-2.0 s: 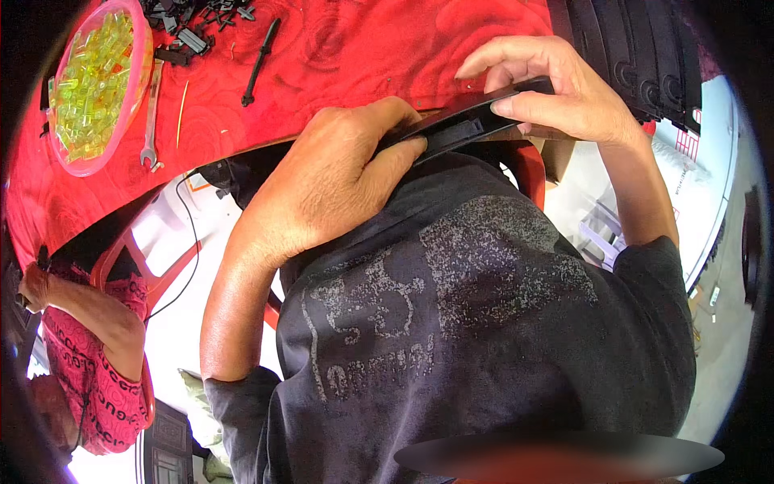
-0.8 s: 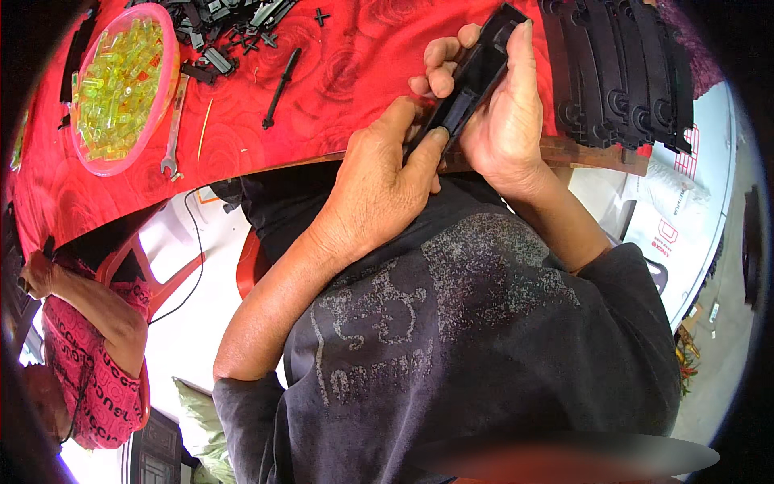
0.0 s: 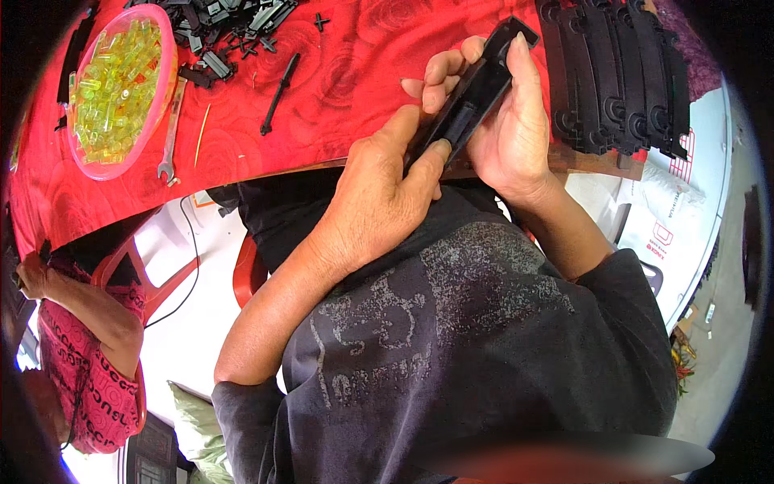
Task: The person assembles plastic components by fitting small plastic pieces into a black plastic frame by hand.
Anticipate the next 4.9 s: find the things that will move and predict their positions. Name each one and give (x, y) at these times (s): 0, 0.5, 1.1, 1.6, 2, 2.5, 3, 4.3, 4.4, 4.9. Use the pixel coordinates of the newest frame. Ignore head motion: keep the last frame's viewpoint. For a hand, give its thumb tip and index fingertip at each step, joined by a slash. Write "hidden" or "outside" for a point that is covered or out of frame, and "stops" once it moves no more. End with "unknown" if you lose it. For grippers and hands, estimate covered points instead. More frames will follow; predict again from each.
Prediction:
long black plastic frame: (461, 111) (468, 114) (470, 113) (472, 113) (476, 106) (473, 109) (478, 107) (469, 118) (466, 116) (460, 125)
left hand: (445, 149)/(427, 147) (435, 200)/(450, 123) (446, 218)/(457, 128) (444, 216)/(463, 132) (449, 213)/(462, 126) (463, 137)/(447, 119) (468, 131)/(464, 127) (457, 149)/(452, 134) (455, 147)/(450, 127) (452, 153)/(449, 136)
right hand: (529, 41)/(468, 60) (531, 44)/(477, 55) (528, 47)/(484, 63) (526, 46)/(482, 66) (526, 45)/(483, 64) (526, 41)/(480, 69) (515, 40)/(474, 69) (493, 53)/(444, 86) (481, 54)/(442, 91) (486, 65)/(444, 91)

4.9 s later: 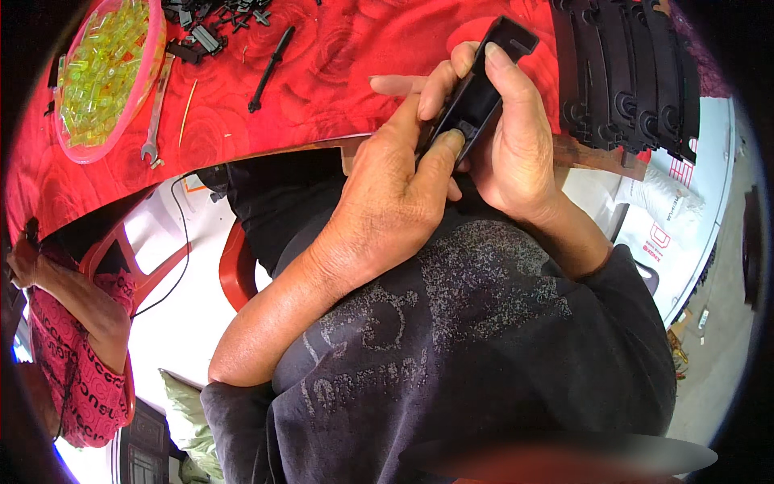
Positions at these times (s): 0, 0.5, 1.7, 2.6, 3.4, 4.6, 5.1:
long black plastic frame: (468, 108) (471, 115) (488, 142) (492, 150) (491, 154) (435, 143) (423, 136)
left hand: (458, 138)/(454, 119) (455, 154)/(450, 142) (464, 158)/(466, 153) (469, 174)/(461, 161) (466, 171)/(469, 153) (397, 146)/(406, 110) (391, 134)/(388, 106)
right hand: (500, 45)/(453, 69) (510, 48)/(458, 77) (522, 126)/(481, 100) (518, 142)/(504, 135) (523, 162)/(494, 150) (462, 150)/(445, 120) (442, 142)/(439, 121)

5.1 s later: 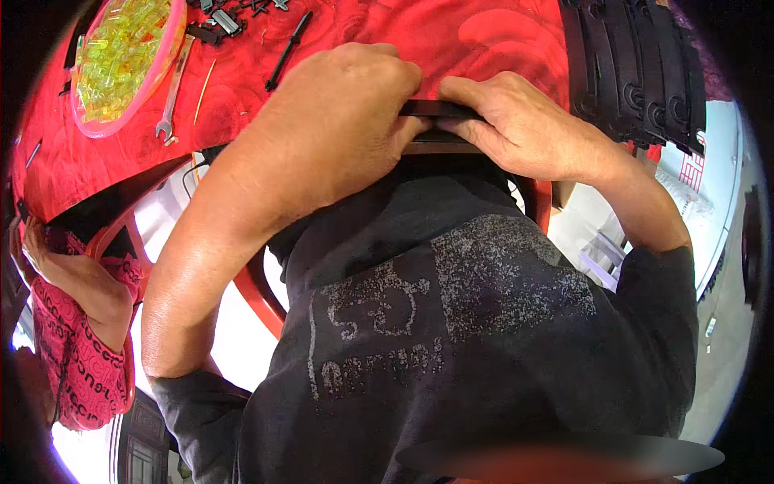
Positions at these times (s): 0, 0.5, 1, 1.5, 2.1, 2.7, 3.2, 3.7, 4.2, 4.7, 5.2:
long black plastic frame: (433, 119) (448, 118) (460, 123) (468, 122) (474, 125) (475, 125) (463, 103) (437, 84) (424, 86) (425, 89) (428, 95)
thin black rod tool: (288, 51) (288, 51) (288, 51) (288, 51) (288, 51) (288, 51) (288, 51) (284, 33) hidden hidden hidden
left hand: (401, 115)/(398, 88) (419, 112)/(408, 93) (432, 114)/(421, 102) (438, 111)/(434, 100) (448, 122)/(431, 123) (449, 123)/(430, 122) (317, 32)/(300, 22) (270, 54)/(253, 60) (381, 83)/(363, 80) (403, 86)/(373, 88) (386, 107)/(380, 98)
right hand: (451, 126)/(449, 106) (471, 123)/(493, 120) (483, 130)/(502, 128) (485, 132)/(508, 137) (484, 133)/(509, 143) (481, 134)/(507, 147) (478, 112)/(499, 127) (451, 91)/(474, 103) (451, 94)/(473, 106) (447, 95)/(490, 108) (453, 97)/(479, 99)

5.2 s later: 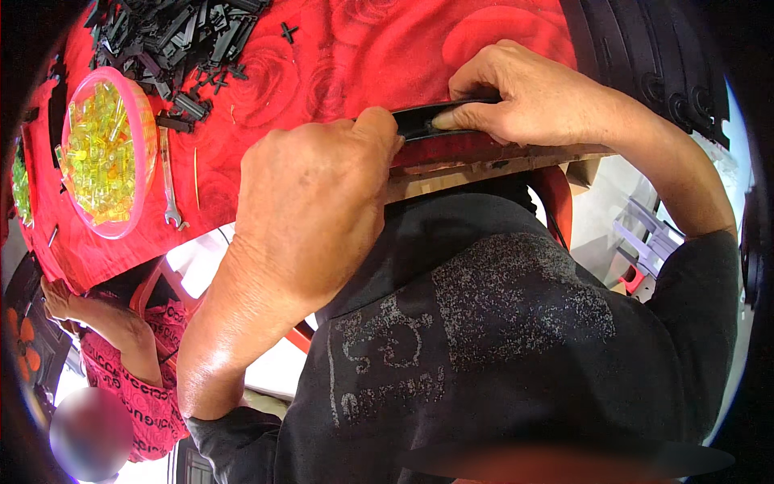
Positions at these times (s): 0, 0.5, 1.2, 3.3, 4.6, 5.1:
left hand: (369, 162)/(360, 155) (382, 158)/(374, 157) (382, 145)/(362, 150) (387, 149)/(355, 167) (372, 173)/(368, 169) (377, 170)/(371, 167)
right hand: (444, 121)/(475, 112) (452, 124)/(464, 100) (438, 121)/(487, 123) (440, 125)/(473, 125) (445, 133)/(469, 117) (435, 127)/(457, 113)

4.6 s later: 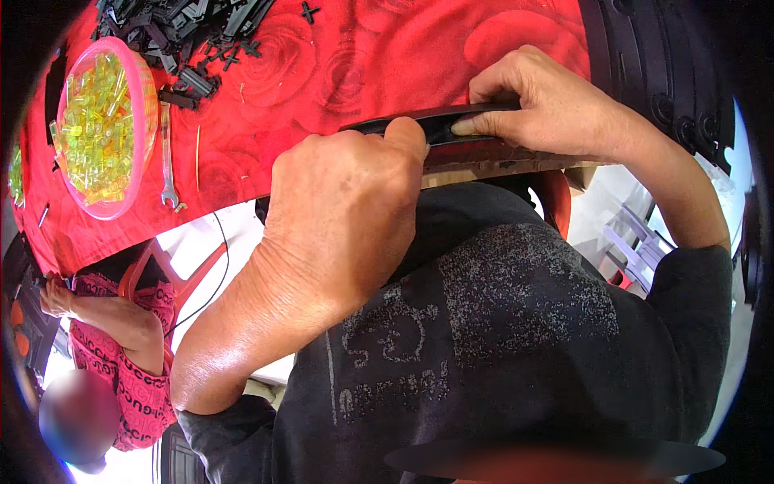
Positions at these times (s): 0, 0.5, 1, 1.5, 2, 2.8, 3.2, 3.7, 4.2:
long black plastic frame: (438, 125) (437, 119) (427, 109) (431, 99) (444, 95) (421, 118) (412, 125) (411, 123) (393, 125)
thin black rod tool: hidden hidden hidden (351, 105) (291, 94) stops
left hand: (387, 167)/(383, 162) (392, 163)/(385, 161) (391, 138)/(360, 151) (349, 131)/(329, 138) (280, 101)/(272, 78) (391, 136)/(388, 115) (399, 167)/(395, 124) (422, 212)/(411, 134) (426, 228)/(418, 142)
right hand: (461, 132)/(483, 117) (450, 124)/(471, 111) (452, 116)/(474, 116) (450, 108)/(475, 116) (468, 86)/(481, 123) (452, 139)/(426, 132) (451, 146)/(436, 129) (455, 154)/(440, 117) (453, 156)/(419, 114)

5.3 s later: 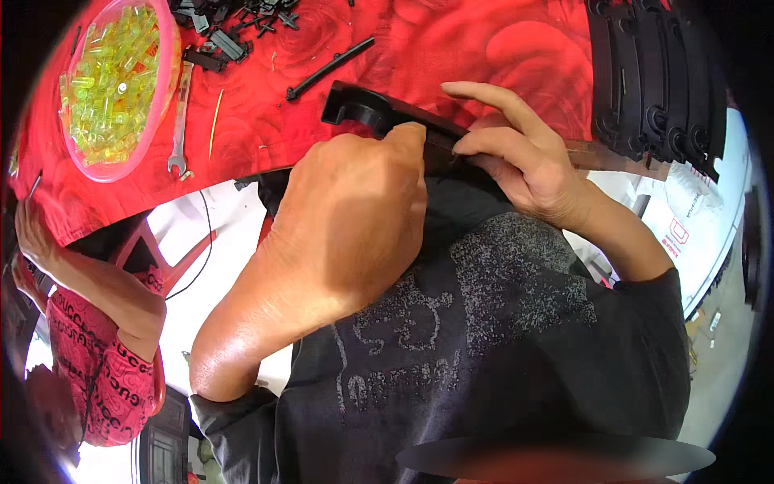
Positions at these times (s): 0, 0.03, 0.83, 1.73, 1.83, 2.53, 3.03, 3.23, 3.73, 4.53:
long black plastic frame: (435, 133) (437, 135) (440, 150) (443, 163) (445, 166) (448, 164) (432, 163) (432, 163) (433, 166) (450, 168)
left hand: (403, 170)/(412, 144) (405, 171)/(416, 145) (425, 166)/(434, 154) (415, 148)/(415, 126) (423, 154)/(420, 132) (425, 153)/(425, 132) (407, 195)/(413, 165) (419, 183)/(427, 153) (421, 199)/(426, 182) (421, 164)/(409, 162)
right hand: (475, 158)/(462, 145) (474, 158)/(461, 146) (481, 165)/(472, 156) (468, 174)/(455, 162) (469, 178)/(455, 166) (471, 174)/(457, 164) (475, 173)/(461, 159) (474, 173)/(460, 159) (474, 179)/(460, 164) (461, 176)/(453, 134)

